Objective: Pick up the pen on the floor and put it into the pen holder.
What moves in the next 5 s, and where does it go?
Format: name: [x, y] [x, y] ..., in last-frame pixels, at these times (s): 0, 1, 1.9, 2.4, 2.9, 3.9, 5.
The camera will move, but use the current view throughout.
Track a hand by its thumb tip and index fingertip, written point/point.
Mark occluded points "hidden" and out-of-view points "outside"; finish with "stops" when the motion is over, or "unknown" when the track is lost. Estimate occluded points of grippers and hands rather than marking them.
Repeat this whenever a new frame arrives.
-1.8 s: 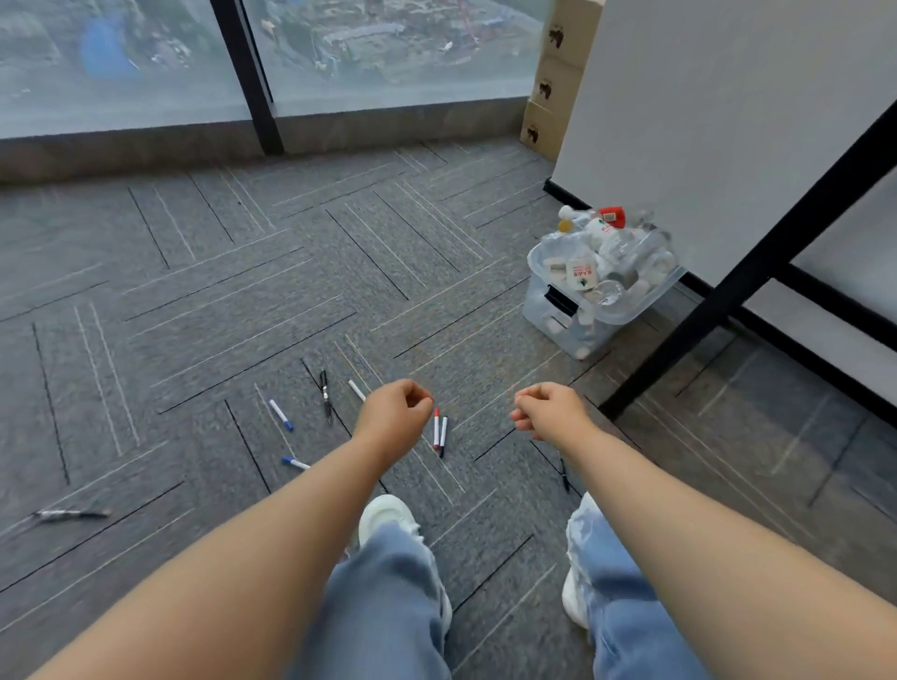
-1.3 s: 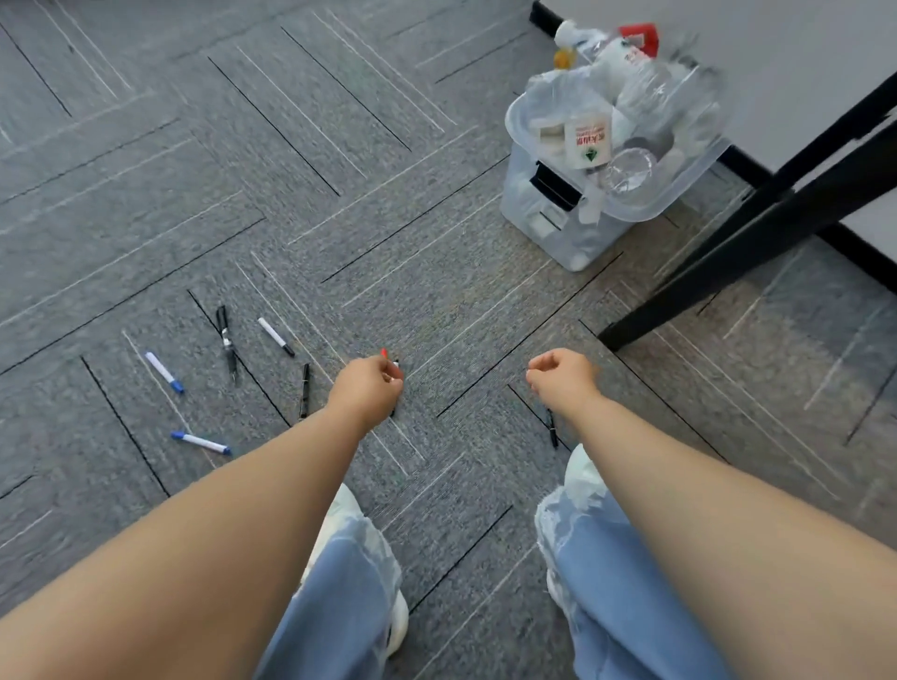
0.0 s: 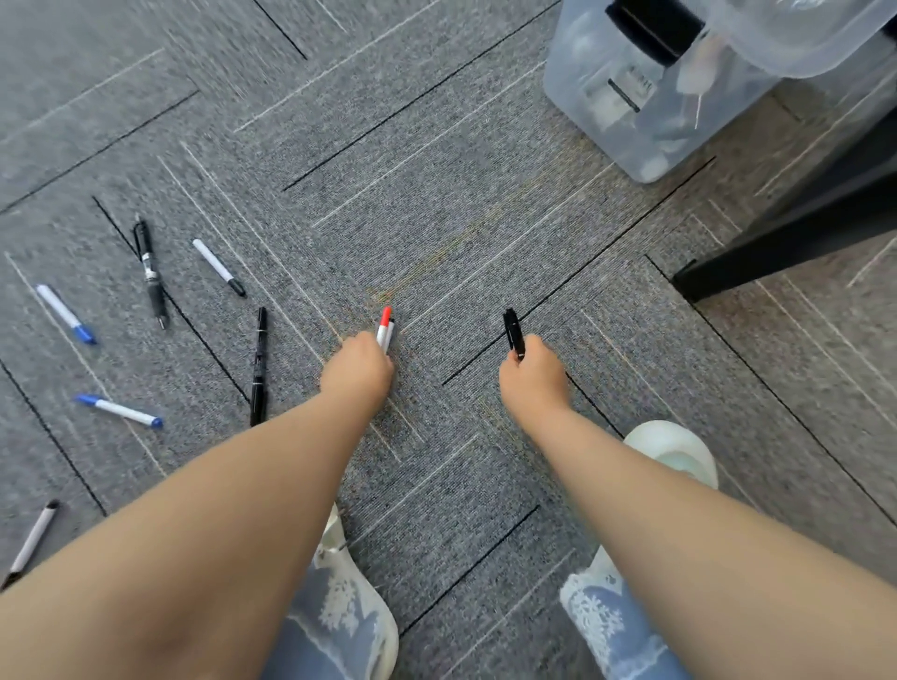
red-capped and black-capped white marker pair: [384, 334] outside [17, 413] outside outside [36, 482] outside
black pen: [514, 336] outside [218, 340] [239, 343] [64, 391] [35, 414] outside
long black marker pen: [259, 367] [259, 367] [259, 367] [256, 373] [103, 391] [72, 414] outside
white marker with blue cap: [121, 411] [121, 411] [121, 411] [121, 411] [121, 411] [78, 391] hidden
white marker with black cap: [31, 543] hidden hidden hidden outside outside hidden
left hand: [385, 357]/[368, 357] outside [4, 436]/[6, 429] outside outside [7, 501]/[1, 501] outside
right hand: [513, 349]/[510, 356] outside [220, 360]/[263, 357] [244, 374]/[277, 360] [112, 405]/[125, 390] [73, 426]/[95, 408] outside

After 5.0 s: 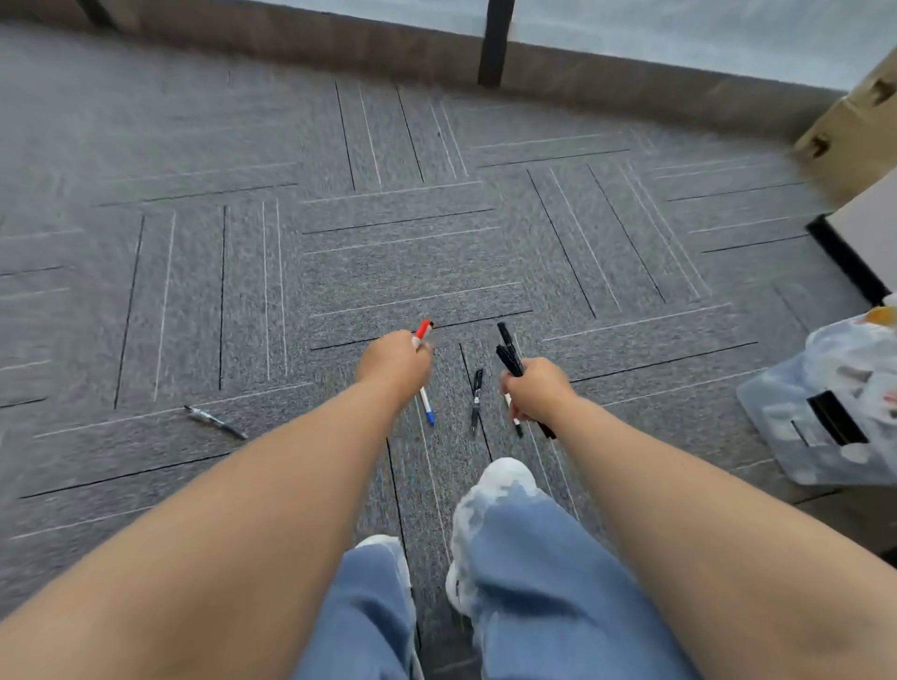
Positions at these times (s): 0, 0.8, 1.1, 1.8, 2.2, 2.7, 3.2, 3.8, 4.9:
red-capped and black-capped white marker pair: [419, 336] [412, 375] [404, 384] [416, 388] [397, 391] [232, 402] [226, 418] [336, 343] hidden
long black marker pen: [521, 376] [513, 379] [510, 383] [469, 381] [460, 385] [367, 381] [344, 394] [418, 324] hidden
white marker with black cap: [513, 415] [513, 415] [506, 396] hidden hidden hidden hidden hidden hidden
black gel pen: [476, 398] [476, 398] [476, 398] [459, 366] [450, 369] [350, 364] [323, 377] [395, 302] hidden
clear pen with gray grip: [216, 422] [216, 422] [216, 422] [216, 422] [216, 422] [216, 422] [214, 422] [332, 326] hidden
left hand: [421, 338]/[411, 359] [412, 379]/[409, 387] [407, 387]/[406, 391] [428, 390]/[413, 394] [398, 394]/[389, 400] [234, 409]/[224, 412] [233, 423]/[215, 420] [342, 353]/[343, 363] unknown
right hand: [504, 373]/[503, 385] [505, 397]/[517, 399] [502, 397]/[515, 395] [454, 379]/[457, 381] [444, 380]/[447, 380] [346, 376]/[352, 375] [322, 395]/[319, 398] [399, 324]/[398, 328] unknown

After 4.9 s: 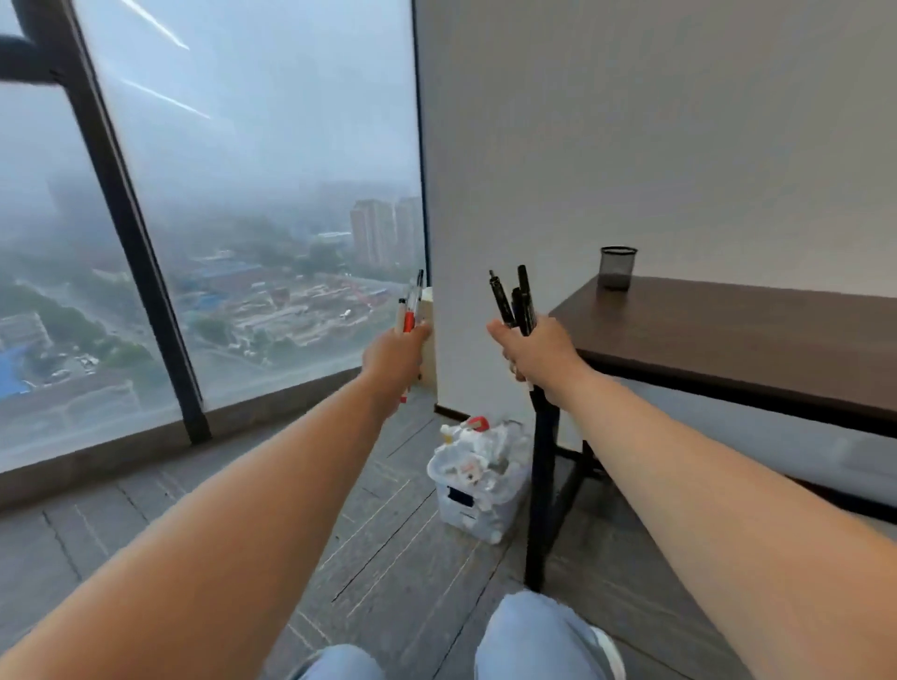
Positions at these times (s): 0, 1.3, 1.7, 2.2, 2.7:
red-capped and black-capped white marker pair: [406, 328] [577, 241] [589, 225] [589, 219] [603, 227]
long black marker pen: [530, 325] [647, 242] [656, 222] [638, 207] [620, 257]
black gel pen: [502, 303] [639, 218] [654, 200] [638, 189] hidden
clear pen with gray grip: [418, 297] [582, 214] [594, 201] stops
left hand: [427, 321]/[427, 345] [588, 232]/[588, 238] [599, 219]/[598, 224] [597, 208]/[597, 216] [603, 217]/[606, 220]
right hand: [487, 321]/[502, 336] [625, 225]/[627, 237] [642, 207]/[641, 217] [627, 195]/[625, 200] [640, 223]/[636, 236]

